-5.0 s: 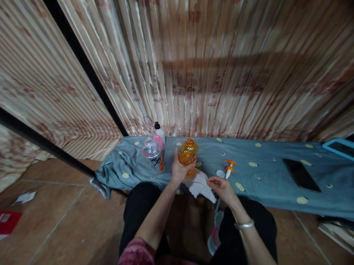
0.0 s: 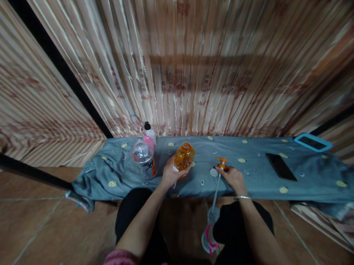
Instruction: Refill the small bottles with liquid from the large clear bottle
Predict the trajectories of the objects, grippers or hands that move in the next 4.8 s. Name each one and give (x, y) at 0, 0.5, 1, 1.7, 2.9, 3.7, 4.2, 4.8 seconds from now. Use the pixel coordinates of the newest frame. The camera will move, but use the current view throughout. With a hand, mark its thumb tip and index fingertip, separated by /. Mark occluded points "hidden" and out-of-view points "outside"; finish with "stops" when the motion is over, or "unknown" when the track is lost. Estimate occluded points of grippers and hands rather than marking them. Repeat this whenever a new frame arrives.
orange pump head with tube: hidden (230, 164) (251, 128) (200, 127) (188, 143) stops

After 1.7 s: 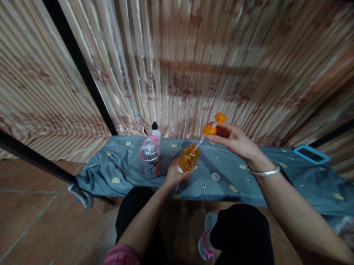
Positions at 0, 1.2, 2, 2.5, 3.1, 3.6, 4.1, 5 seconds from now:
orange pump head with tube: (210, 130) (194, 146) stops
right hand: (208, 139)/(209, 130) (191, 150)/(190, 147) (191, 151)/(191, 143) stops

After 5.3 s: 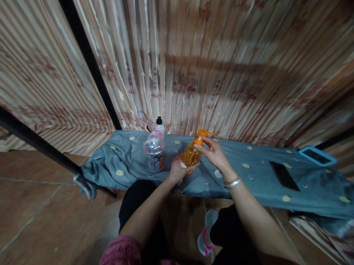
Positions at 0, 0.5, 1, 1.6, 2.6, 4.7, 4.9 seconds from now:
orange translucent bottle: (191, 155) (190, 156) (191, 159) (193, 155) (197, 158) (181, 154) (184, 154)
white tissue: (183, 165) (183, 165) (178, 173) (186, 163) (192, 184) hidden (197, 160)
orange pump head with tube: (199, 139) (199, 140) (200, 140) (202, 140) (202, 139) (181, 134) (187, 136)
left hand: (193, 167)/(188, 155) (194, 167)/(187, 155) (184, 158)/(179, 149) (198, 161)/(188, 146) (186, 178)/(197, 173) (189, 157)/(180, 148) (191, 160)/(183, 149)
right hand: (194, 144)/(194, 141) (193, 143)/(195, 139) (197, 152)/(198, 142) (204, 151)/(198, 144) (192, 192)/(185, 181) unknown

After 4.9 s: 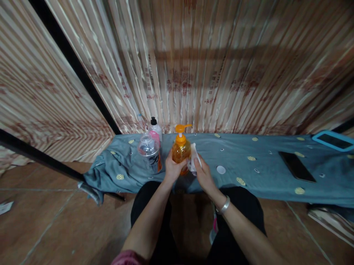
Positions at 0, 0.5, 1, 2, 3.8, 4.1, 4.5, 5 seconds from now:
orange translucent bottle: (181, 154) (183, 155) (188, 157) (188, 156) hidden (186, 159) (187, 154) (199, 143)
white tissue: (194, 158) (192, 148) (199, 157) (196, 164) (201, 154) (198, 165) (195, 179) (198, 168)
orange pump head with tube: (180, 135) (182, 135) (188, 137) (191, 136) hidden (183, 134) (186, 130) (203, 123)
left hand: (189, 159)/(180, 149) (192, 160)/(184, 149) (195, 163)/(187, 150) (184, 161)/(181, 149) unknown
right hand: (194, 158)/(190, 151) (187, 158)/(189, 138) (193, 143)/(186, 147) (183, 166)/(184, 156) (205, 153)/(195, 147) (195, 152)/(185, 156) (190, 167)/(187, 170) (193, 158)/(196, 152)

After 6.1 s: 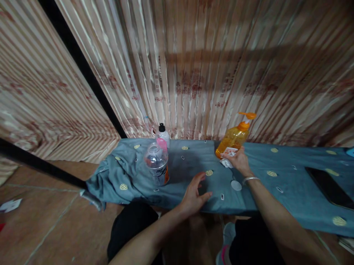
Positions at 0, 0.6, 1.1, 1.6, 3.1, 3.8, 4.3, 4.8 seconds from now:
white tissue: (227, 160) (229, 160) (194, 188) (183, 185) (185, 178) (179, 180) stops
small clear bottle with pink label: (163, 140) (163, 140) (163, 140) (163, 140) (163, 140) (181, 151) (196, 161) (197, 174)
black bottle cap: (161, 127) (161, 127) (161, 127) (161, 127) (161, 127) (185, 136) (207, 144) (210, 168)
left hand: (212, 196)/(207, 174) (200, 196)/(197, 177) (196, 186)/(194, 179) (187, 178)/(187, 178) (190, 192)/(196, 190) (191, 191)/(195, 182) (196, 187)/(188, 164) unknown
right hand: (227, 151)/(232, 148) (232, 153)/(237, 150) (205, 173)/(203, 176) (200, 172)/(197, 173) (201, 192)/(196, 180) unknown

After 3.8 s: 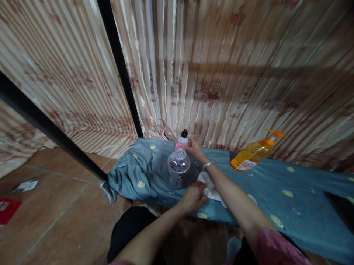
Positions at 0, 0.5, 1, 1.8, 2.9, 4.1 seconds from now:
small clear bottle with pink label: (199, 158) (215, 169) (215, 182) (215, 204) (215, 204) (211, 198)
black bottle cap: (208, 144) (231, 155) (235, 179) (232, 193) (230, 191) (246, 186)
left hand: (206, 198)/(209, 189) (213, 195)/(205, 170) unknown

